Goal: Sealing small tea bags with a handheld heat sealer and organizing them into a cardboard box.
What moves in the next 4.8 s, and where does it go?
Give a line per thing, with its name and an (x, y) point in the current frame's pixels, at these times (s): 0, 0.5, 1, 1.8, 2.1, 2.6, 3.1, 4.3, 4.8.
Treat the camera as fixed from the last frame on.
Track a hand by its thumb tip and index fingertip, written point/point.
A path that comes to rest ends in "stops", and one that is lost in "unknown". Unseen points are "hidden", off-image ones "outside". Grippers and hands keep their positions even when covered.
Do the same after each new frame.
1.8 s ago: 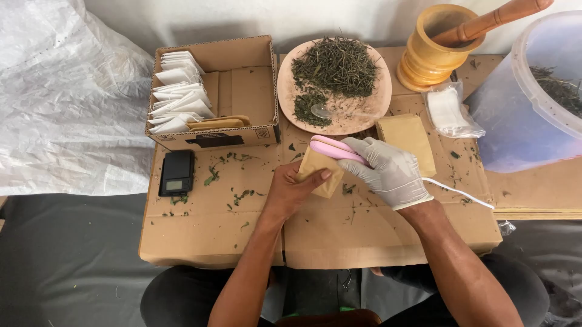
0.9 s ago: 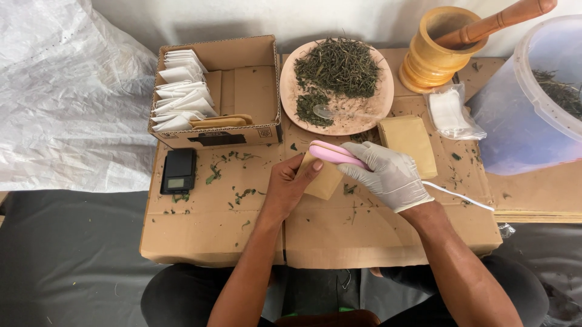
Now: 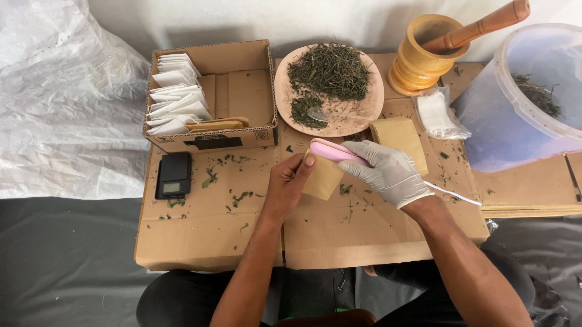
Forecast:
pink handheld heat sealer: (346, 154) (348, 156) (456, 131) (450, 171) (444, 172) stops
brown kraft paper pouch: (321, 175) (321, 169) (315, 161) (311, 159) (305, 153) (309, 152) (315, 131) (253, 98) (232, 86)
left hand: (310, 158)/(320, 169) (308, 156)/(318, 165) (302, 153)/(310, 163) (296, 152)/(305, 162) (286, 151)/(297, 140) (286, 152)/(302, 149) (272, 148)/(255, 127) (237, 91)/(239, 73) (207, 74)/(211, 73)
right hand: (342, 166)/(343, 148) (343, 172)/(345, 144) (448, 150)/(459, 118) (440, 180)/(458, 173) (418, 171)/(416, 152) (329, 154)/(332, 149) (333, 127)/(335, 122) (256, 80)/(252, 78) (348, 77)/(336, 49)

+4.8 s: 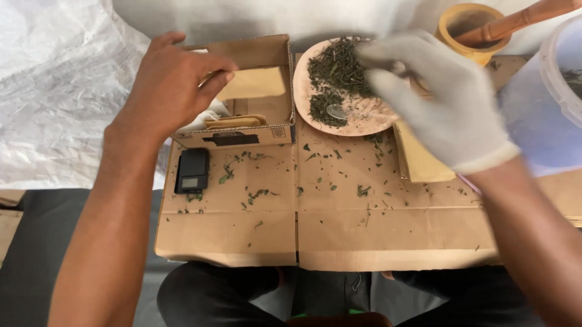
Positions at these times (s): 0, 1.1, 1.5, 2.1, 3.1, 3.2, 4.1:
brown kraft paper pouch: (250, 84) (243, 112) (249, 111) (253, 114) (233, 109) stops
white tea bag with string: hidden hidden hidden hidden hidden (211, 59) (216, 30)
left hand: (224, 71)/(228, 70) (218, 109)/(222, 113) (231, 115)/(241, 109) (255, 113)/(251, 107) (198, 51)/(199, 38) (197, 48)/(201, 41) (201, 19)/(208, 10)
right hand: (378, 79)/(366, 48) (360, 185)/(354, 177) (351, 171)/(344, 166) stops

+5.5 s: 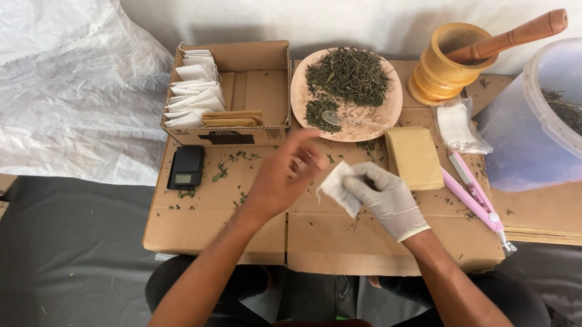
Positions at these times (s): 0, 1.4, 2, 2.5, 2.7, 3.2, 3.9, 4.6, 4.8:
pink handheld heat sealer: (472, 192) (458, 181) (458, 173) (481, 164) (532, 170) (384, 185) (344, 177) (341, 178) (340, 180)
white tea bag with string: (341, 188) (304, 175) (296, 172) (292, 168) (295, 168) (317, 177) (319, 184) (322, 188) (319, 181)
left hand: (323, 167)/(321, 135) (302, 189)/(298, 146) (297, 185)/(289, 148) (294, 181)/(283, 143) (295, 181)/(285, 142) (313, 192)/(310, 148) (321, 189)/(323, 152) (325, 193)/(320, 152) (320, 186)/(321, 156)
right hand: (346, 179)/(345, 178) (455, 183)/(472, 163) (443, 179)/(465, 187) (476, 172)/(493, 160) (532, 162)/(536, 148) (385, 205)/(381, 176) (340, 190)/(339, 167) (346, 187)/(339, 169) (343, 189)/(335, 170)

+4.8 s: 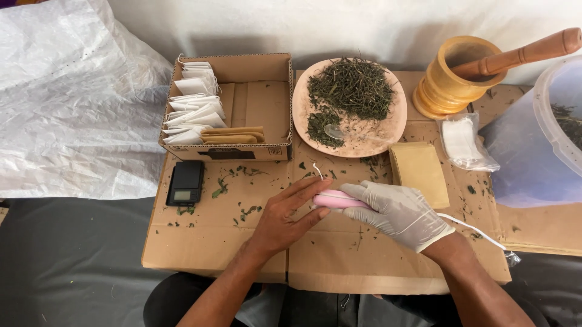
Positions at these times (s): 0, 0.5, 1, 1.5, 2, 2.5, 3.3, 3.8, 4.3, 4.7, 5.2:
pink handheld heat sealer: (346, 201) (341, 198) (342, 196) (340, 195) (339, 195) (341, 192) (340, 191) (340, 192) (343, 188) stops
white tea bag with string: (326, 207) (319, 189) hidden hidden hidden (327, 202) stops
left hand: (327, 211)/(328, 181) (325, 208)/(325, 180) (324, 204)/(325, 178) (323, 203)/(322, 175) (324, 205)/(319, 164) (321, 200)/(322, 187) (326, 200)/(328, 190) (326, 201)/(329, 192) (317, 191)/(326, 185) (321, 194)/(326, 188) (322, 196)/(327, 189)
right hand: (350, 212)/(342, 192) (348, 210)/(340, 186) (345, 210)/(340, 183) (345, 206)/(339, 184) (345, 205)/(338, 182) (344, 201)/(341, 181) (345, 202)/(340, 180) (344, 204)/(341, 181) (348, 202)/(345, 181) stops

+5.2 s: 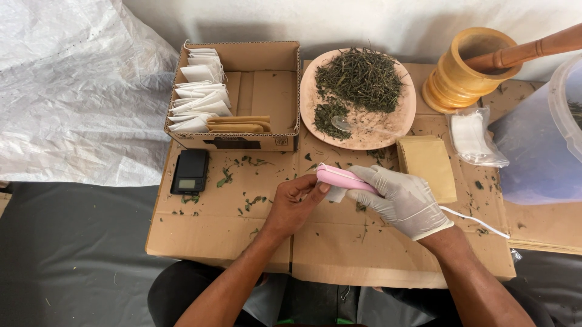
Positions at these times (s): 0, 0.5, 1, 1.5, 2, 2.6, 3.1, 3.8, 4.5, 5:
pink handheld heat sealer: (349, 180) (347, 187) (346, 192) (357, 187) (380, 178) (387, 179) (369, 181) (398, 195) (500, 191) (480, 194)
white tea bag with string: (335, 193) (327, 193) (325, 198) (333, 191) (341, 184) (344, 183) (339, 182) (335, 185) (315, 178) (318, 180)
left hand: (327, 187)/(332, 180) (313, 167)/(320, 153) (322, 168)/(326, 167) (331, 126)/(331, 129) (347, 80)/(343, 79) (347, 66)/(351, 42) (328, 186)/(323, 164) (328, 186)/(332, 177) (309, 179)/(311, 170) (311, 181)/(314, 173)
right hand: (353, 195)/(352, 173) (352, 201)/(348, 177) (350, 205)/(344, 179) (355, 201)/(348, 176) (364, 193)/(365, 169) (365, 193)/(364, 169) (360, 192)/(359, 172) (385, 209)/(375, 160) (479, 200)/(493, 174) (463, 203)/(481, 180)

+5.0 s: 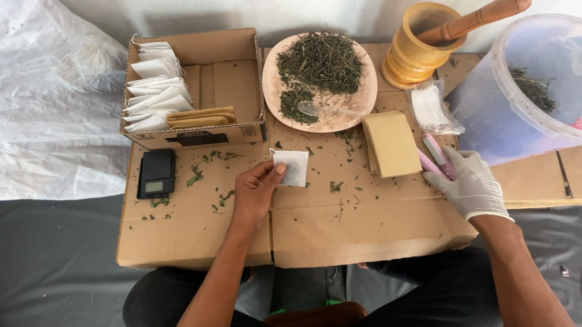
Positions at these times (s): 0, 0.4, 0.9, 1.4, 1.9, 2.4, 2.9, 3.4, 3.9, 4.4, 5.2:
pink handheld heat sealer: (437, 162) (446, 175) stops
white tea bag with string: (290, 168) (288, 169) (291, 170) (286, 165) (288, 176) (295, 181) (295, 186) (295, 190) (335, 149) (323, 156) (330, 193)
brown kraft paper pouch: (394, 144) (394, 144) (394, 144) (427, 135) (325, 154) (295, 174) (294, 187) (290, 185) (275, 165) (289, 171) (308, 163)
left hand: (283, 170)/(285, 162) (281, 171)/(283, 163) (282, 168)/(286, 165) (278, 168)/(281, 160) (277, 172)/(286, 168) (286, 177)/(293, 174) (288, 178)/(295, 177) (290, 179)/(297, 175) (262, 169)/(277, 160) (275, 166)/(281, 148) (321, 167)/(304, 171)
right hand: (427, 176)/(441, 154) (426, 167)/(434, 151) (397, 181)/(397, 158) (441, 126)/(461, 158) (354, 160)/(340, 153) (321, 156)/(307, 144) (292, 170)/(283, 144) (298, 176)/(296, 171) (344, 131)/(335, 105) (328, 158)/(320, 147) (313, 174)/(327, 181)

